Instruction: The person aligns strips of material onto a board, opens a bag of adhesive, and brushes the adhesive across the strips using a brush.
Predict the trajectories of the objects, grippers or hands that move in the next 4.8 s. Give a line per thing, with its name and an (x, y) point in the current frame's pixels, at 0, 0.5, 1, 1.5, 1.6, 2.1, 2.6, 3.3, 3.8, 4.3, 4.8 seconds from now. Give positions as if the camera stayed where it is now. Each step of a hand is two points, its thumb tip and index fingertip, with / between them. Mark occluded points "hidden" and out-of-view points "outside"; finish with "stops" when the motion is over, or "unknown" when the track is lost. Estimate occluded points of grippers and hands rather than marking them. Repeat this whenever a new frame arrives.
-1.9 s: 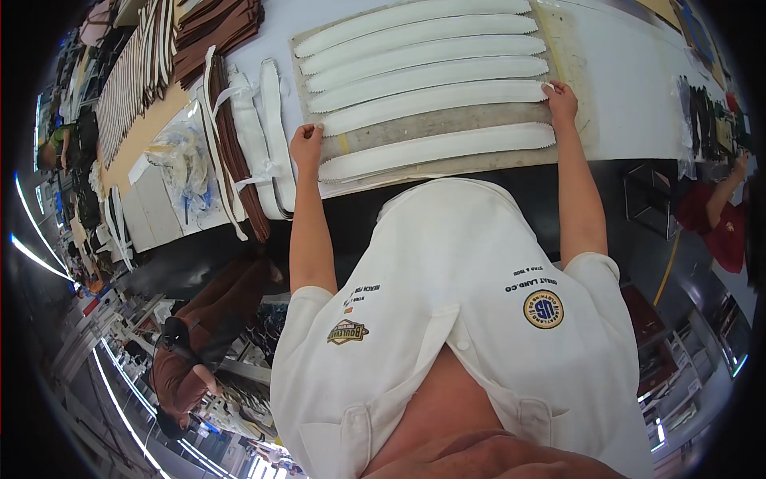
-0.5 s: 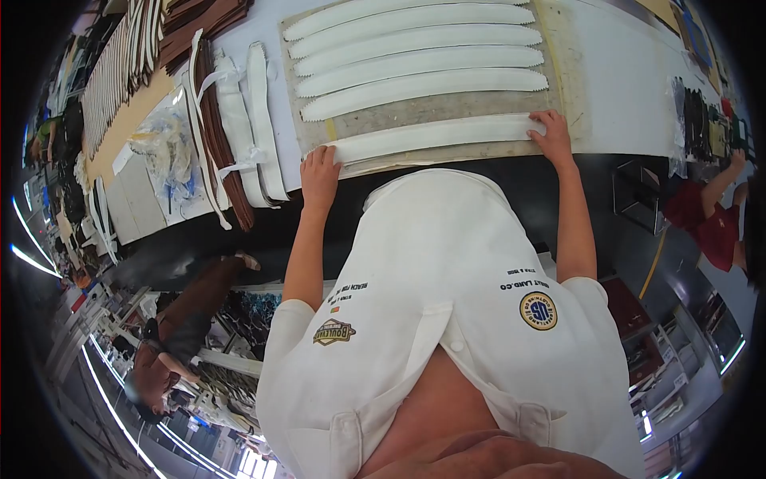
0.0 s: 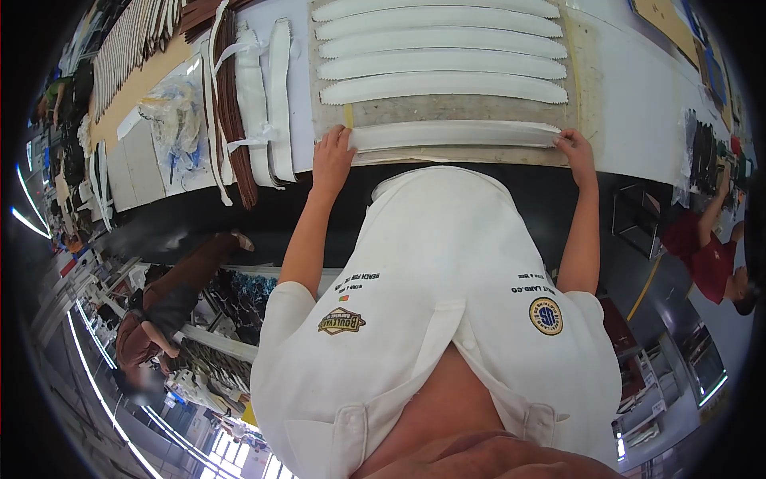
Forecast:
white serrated strip: (452, 133) (453, 127) (445, 106) (445, 104) (445, 104) (448, 97) stops
white serrated strip: hidden (466, 134) (466, 134) (466, 134) (466, 134) (464, 133) (471, 142) (451, 327) (458, 299) (464, 258) (492, 218)
white serrated strip with brown backing: hidden hidden hidden hidden hidden hidden hidden hidden hidden (434, 218) (419, 235)
left hand: (354, 149)/(348, 129) (353, 153)/(349, 144) (330, 117)/(323, 115) (330, 111)/(323, 111) (331, 111)/(323, 111) (385, 124)/(382, 109) (454, 144)/(457, 115) (413, 321)/(433, 276) (462, 234)/(464, 216) (469, 243)/(473, 224) (425, 266)/(420, 247)
right hand: (555, 140)/(559, 136) (557, 120)/(556, 117) (554, 107)/(556, 105) (554, 106)/(558, 106) (554, 107)/(559, 106) (558, 123)/(570, 128) (551, 145)/(555, 142) (448, 170)/(436, 145) (446, 203)/(433, 203) (465, 169)/(459, 161) (589, 121)/(583, 123)

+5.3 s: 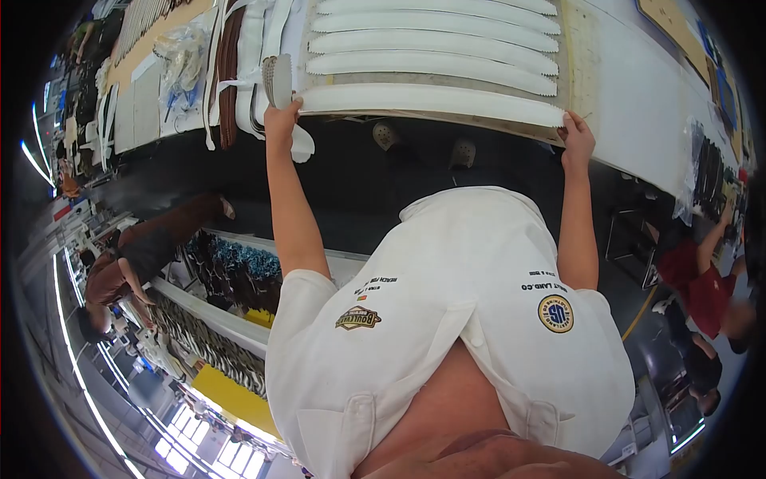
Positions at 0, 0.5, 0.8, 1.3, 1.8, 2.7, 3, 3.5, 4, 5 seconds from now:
white serrated strip: (431, 99) (435, 85) (437, 86) (428, 84) stops
white serrated strip with brown backing: (283, 105) (292, 88) (291, 89) (282, 107) (535, 106) (614, 99) (609, 79) stops
left hand: (300, 101)/(296, 96) (308, 84)/(303, 81) (307, 86)/(299, 83) (294, 97)/(290, 92) (560, 100)/(557, 97) (421, 87)/(422, 87) (244, 103)/(243, 101) (191, 65)/(185, 62) (170, 76)/(171, 76) (162, 66)/(163, 69)
right hand: (567, 114)/(565, 111) (554, 103)/(554, 102) (552, 103)/(553, 101) (561, 108)/(573, 104) (509, 191)/(484, 155) (605, 142)/(610, 138) (615, 113)/(625, 110) (214, 47)/(214, 43) (187, 47)/(196, 29) (192, 40)/(199, 36)

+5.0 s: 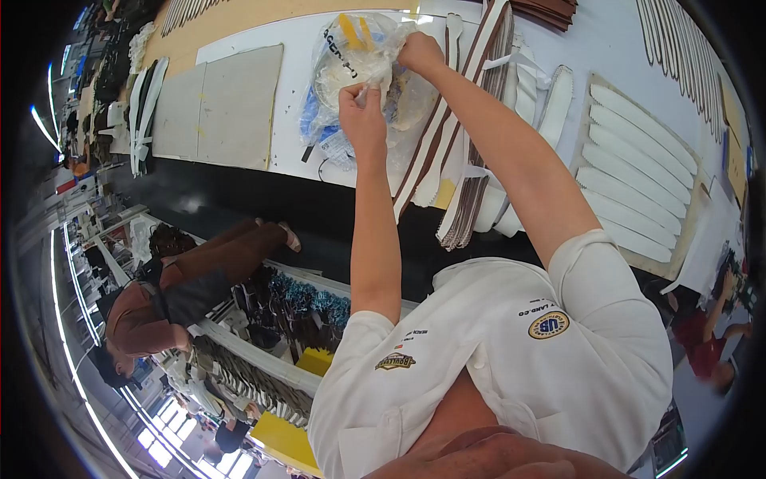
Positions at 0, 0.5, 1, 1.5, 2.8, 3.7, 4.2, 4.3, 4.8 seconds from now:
clear plastic bag around adhesive tub: (363, 81) (365, 81) (365, 79) (367, 91) (369, 100) (370, 96) (373, 89) stops
yellow-handled brush: (349, 31) (372, 47) (379, 52) (371, 49) (389, 66) (387, 61) (397, 87) (402, 89) (441, 81)
left hand: (374, 83)/(369, 87) (329, 91)/(314, 87) (330, 99)/(316, 89) (322, 92)/(306, 82) (318, 92)/(309, 85) (329, 98)/(321, 89) (348, 98)/(338, 89) (347, 98)/(337, 90) (361, 103)/(353, 92)
right hand: (396, 51)/(401, 48) (368, 51)/(375, 45) (372, 46)/(382, 39) (366, 57)/(382, 54) (391, 64)/(391, 59) (389, 57)/(384, 53) (410, 91)/(392, 88) (415, 96)/(399, 89) (442, 73)/(435, 74)

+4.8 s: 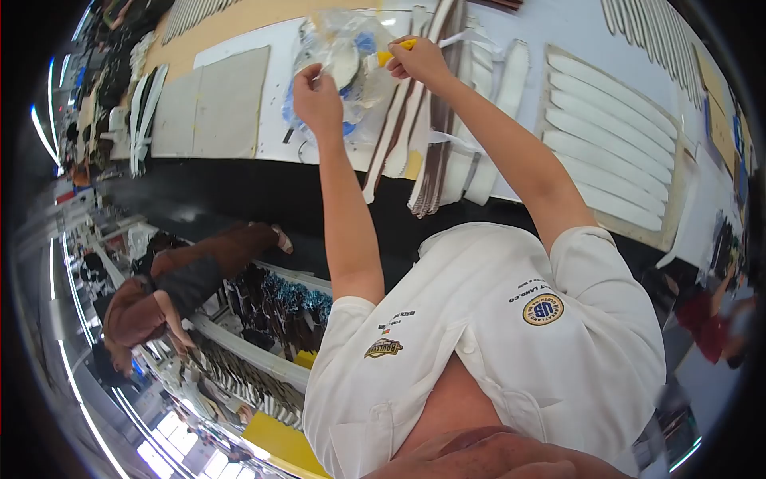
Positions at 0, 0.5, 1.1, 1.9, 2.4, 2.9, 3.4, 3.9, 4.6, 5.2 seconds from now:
yellow-handled brush: (390, 53) (628, 150) (610, 68) (613, 75) (672, 118) (683, 132) (691, 134) (606, 88) (631, 106) (661, 129)
left hand: (324, 76)/(318, 68) (538, 101)/(543, 88) (562, 88)/(564, 73) (561, 86)/(565, 74) (562, 88)/(567, 75) (561, 89)/(567, 75) (562, 88)/(567, 75) (560, 105)/(565, 89) (557, 105)/(559, 94) (556, 107)/(560, 96)
right hand: (391, 47)/(388, 50) (644, 163)/(635, 157) (619, 68)/(611, 68) (619, 76)/(614, 75) (676, 118)/(673, 118) (688, 132)/(684, 131) (697, 135)/(691, 134) (615, 86)/(607, 86) (636, 104)/(632, 104) (665, 126)/(662, 127)

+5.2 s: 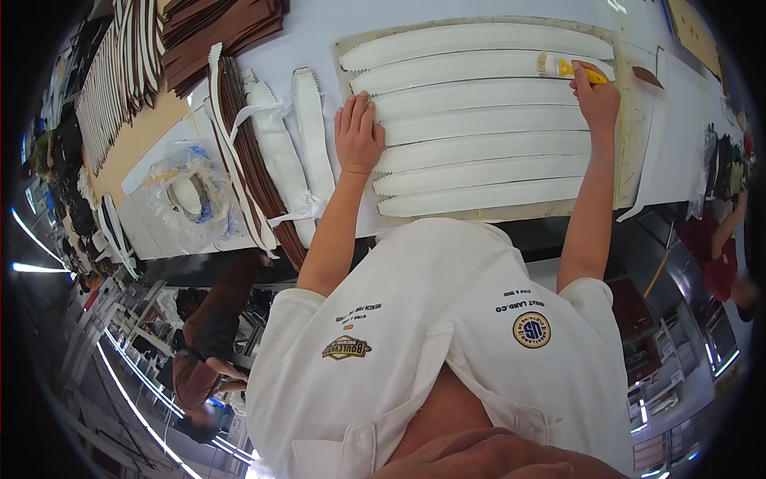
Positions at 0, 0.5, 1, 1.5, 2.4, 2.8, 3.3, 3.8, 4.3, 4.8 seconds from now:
yellow-handled brush: (567, 68) (604, 76) (629, 87) (628, 81) (420, 103) (439, 103) (531, 96) (567, 100) (616, 108) (631, 114)
left hand: (372, 122)/(372, 105) (373, 121)/(375, 105) (375, 122)/(376, 106) (374, 123)/(375, 107) (383, 149)/(384, 133) stops
right hand: (573, 63)/(570, 62) (612, 73)/(610, 74) (640, 85)/(636, 86) (634, 76)/(627, 79) (433, 102)/(427, 98) (452, 102)/(447, 97) (539, 95)/(535, 88) (578, 103)/(574, 96) (624, 111)/(619, 105) (637, 116)/(634, 110)

